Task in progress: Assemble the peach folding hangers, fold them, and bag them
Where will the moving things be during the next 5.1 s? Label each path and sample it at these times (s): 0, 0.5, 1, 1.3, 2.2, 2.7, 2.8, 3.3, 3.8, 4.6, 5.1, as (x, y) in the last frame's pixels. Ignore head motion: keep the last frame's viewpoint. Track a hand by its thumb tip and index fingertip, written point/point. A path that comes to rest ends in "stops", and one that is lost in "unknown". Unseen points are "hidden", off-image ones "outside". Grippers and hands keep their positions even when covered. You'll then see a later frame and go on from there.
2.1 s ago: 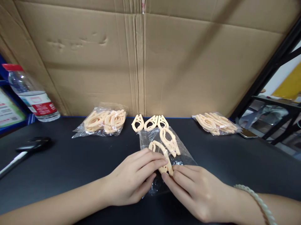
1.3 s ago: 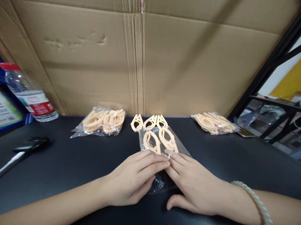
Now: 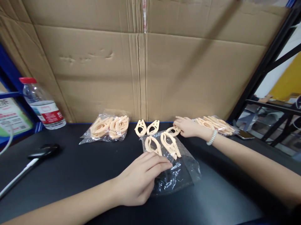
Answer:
clear plastic bag: (171, 162) (172, 161) (174, 160) (171, 158) (171, 160) (171, 161) (171, 161) (169, 160) (170, 160) (166, 158) (164, 158)
peach folding hanger: (174, 131) (183, 130) (200, 137) (187, 158) (168, 143) stops
peach folding hanger: (153, 128) (153, 128) (153, 128) (153, 128) (153, 128) (153, 128) (153, 128) (166, 126) (183, 126) (170, 160) (152, 144)
left hand: (153, 177)/(176, 169) (155, 173)/(176, 166) (156, 170)/(175, 161) (155, 169)/(172, 158) (155, 172)/(175, 165) (154, 174)/(174, 166) (154, 174)/(174, 166) (153, 174)/(172, 171) (152, 169)/(169, 163) (153, 165)/(168, 157) (152, 167)/(168, 159)
right hand: (180, 130)/(174, 128) (190, 131)/(187, 130) (211, 131)/(210, 128) (202, 167)/(196, 170) (187, 149)/(188, 157) (168, 125)/(157, 122) (163, 125)/(152, 122) (175, 129)/(170, 128) (188, 122)/(189, 119) (181, 177)/(186, 191) (169, 173)/(159, 164)

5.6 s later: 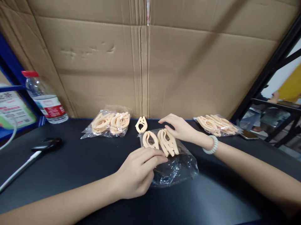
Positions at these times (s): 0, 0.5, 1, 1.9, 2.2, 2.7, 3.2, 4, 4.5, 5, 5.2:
clear plastic bag: (168, 157) (168, 153) (171, 158) (168, 156) (166, 154) (169, 155) (170, 152) (166, 143) stops
peach folding hanger: (142, 125) (141, 125) (161, 121) (187, 154) (168, 140) (167, 141) (169, 141) (168, 141) stops
left hand: (150, 167)/(168, 162) (149, 168)/(168, 164) (150, 169)/(169, 166) (151, 164)/(168, 157) (151, 163)/(168, 157) (143, 175)/(159, 175) (150, 171)/(153, 176) (144, 151)/(142, 152) (144, 154)/(147, 159) (148, 162)/(149, 158) (150, 159)/(150, 160)
right hand: (167, 125)/(159, 124) (148, 123)/(137, 122) (169, 122)/(164, 123) (198, 159)/(193, 159) (175, 160)/(171, 160) (200, 150)/(187, 152) (193, 161)/(196, 161) (182, 138)/(186, 134) (182, 141)/(181, 144) (187, 154)/(178, 144) (186, 148)/(178, 144)

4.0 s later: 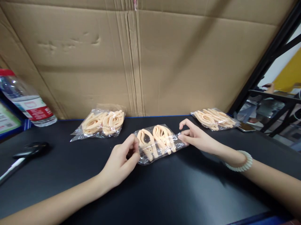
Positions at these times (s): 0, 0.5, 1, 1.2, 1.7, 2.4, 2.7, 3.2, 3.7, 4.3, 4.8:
clear plastic bag: (159, 144) (158, 143) (158, 142) (159, 141) (158, 135) (159, 163) (161, 166) (153, 160) (125, 133) (102, 117) (101, 116)
peach folding hanger: (147, 144) (147, 143) (147, 142) (147, 142) (147, 137) (142, 165) (145, 168) (138, 163) (115, 133) hidden hidden
peach folding hanger: (163, 139) (163, 138) (163, 137) (163, 137) (164, 133) (172, 164) (174, 166) (167, 158) (139, 131) hidden hidden
left hand: (137, 152)/(135, 154) (138, 155)/(141, 160) (142, 164)/(143, 159) (144, 160)/(144, 161) (138, 145)/(141, 148) (132, 133)/(132, 136) (141, 139)/(140, 141) (132, 139)/(128, 135) (108, 116)/(105, 115) (91, 96)/(87, 94) (154, 157)/(161, 154)
right hand: (178, 136)/(182, 131) (178, 139)/(178, 142) (183, 151)/(174, 142) (183, 146)/(174, 142) (182, 134)/(179, 138) (180, 130)/(182, 137) (175, 136)/(176, 140) (172, 133)/(176, 137) (142, 114)/(147, 117) (124, 106)/(125, 106) (188, 121)/(185, 123)

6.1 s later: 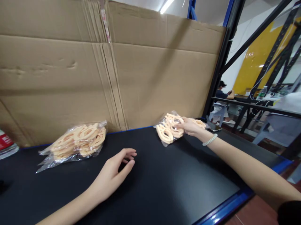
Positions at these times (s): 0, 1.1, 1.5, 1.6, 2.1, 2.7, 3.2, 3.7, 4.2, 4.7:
clear plastic bag: (170, 128) (147, 165) (144, 168) (145, 167) (145, 168) (126, 154) (116, 148) (73, 125) (78, 128) (76, 135)
peach folding hanger: hidden hidden hidden hidden hidden hidden hidden (117, 152) (117, 140) (117, 140)
left hand: (132, 159)/(135, 153) (132, 192)/(145, 166) (120, 164)/(111, 175) (122, 166)/(113, 175) (128, 168)/(119, 177) (114, 139)/(113, 143) (102, 131)/(103, 133) (59, 109)/(60, 111) (54, 127)/(48, 132) (89, 135)/(84, 133)
right hand: (173, 127)/(176, 122) (164, 136)/(161, 134) (169, 143)/(164, 151) (170, 149)/(164, 157) (167, 151)/(161, 156) (165, 140)/(160, 142) stops

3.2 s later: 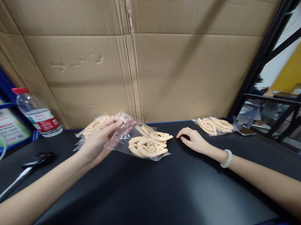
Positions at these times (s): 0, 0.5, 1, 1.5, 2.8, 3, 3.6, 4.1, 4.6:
clear plastic bag: (137, 139) (101, 113) (104, 117) (104, 122) stops
peach folding hanger: hidden (168, 154) (168, 154) (168, 154) (157, 148) (151, 156) (150, 161) (151, 159) (145, 154)
peach folding hanger: hidden (137, 143) (137, 131) stops
left hand: (125, 121)/(126, 123) (91, 97)/(92, 99) (86, 114)/(82, 118) (113, 123)/(109, 121) (147, 172)/(152, 164) (148, 167)/(152, 156) (150, 167)/(157, 153) (148, 155)/(150, 152) (142, 150)/(143, 152)
right hand: (183, 137)/(178, 139) (184, 136)/(178, 138) (183, 136)/(178, 138) (183, 136)/(178, 137) (172, 147)/(166, 136) (170, 154)/(166, 147) (165, 163)/(163, 158) (164, 159)/(166, 160) (167, 153)/(164, 153)

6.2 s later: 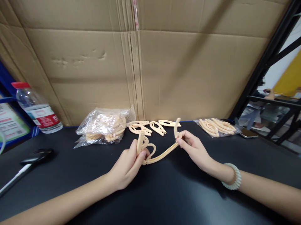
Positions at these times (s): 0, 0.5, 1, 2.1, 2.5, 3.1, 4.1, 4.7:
peach folding hanger: (153, 153) (157, 159) (157, 164) (157, 173) (158, 174) (157, 168) (156, 161) (147, 156)
curved peach hanger arm piece: (177, 128) (188, 155) (187, 179) (188, 197) (192, 210) (179, 137) (181, 139) hidden
left hand: (144, 150)/(146, 156) (155, 168)/(157, 161) (154, 160)/(160, 156) (159, 167)/(157, 170) (155, 167)/(156, 174) (157, 162)/(161, 163) (149, 163)/(156, 160) (145, 144)/(149, 150)
right hand: (176, 138)/(178, 142) (172, 151)/(172, 153) (172, 158)/(167, 164) (169, 176)/(173, 180) (169, 187)/(176, 189) (182, 145)/(188, 150) (189, 139)/(182, 139) (175, 153)/(167, 147)

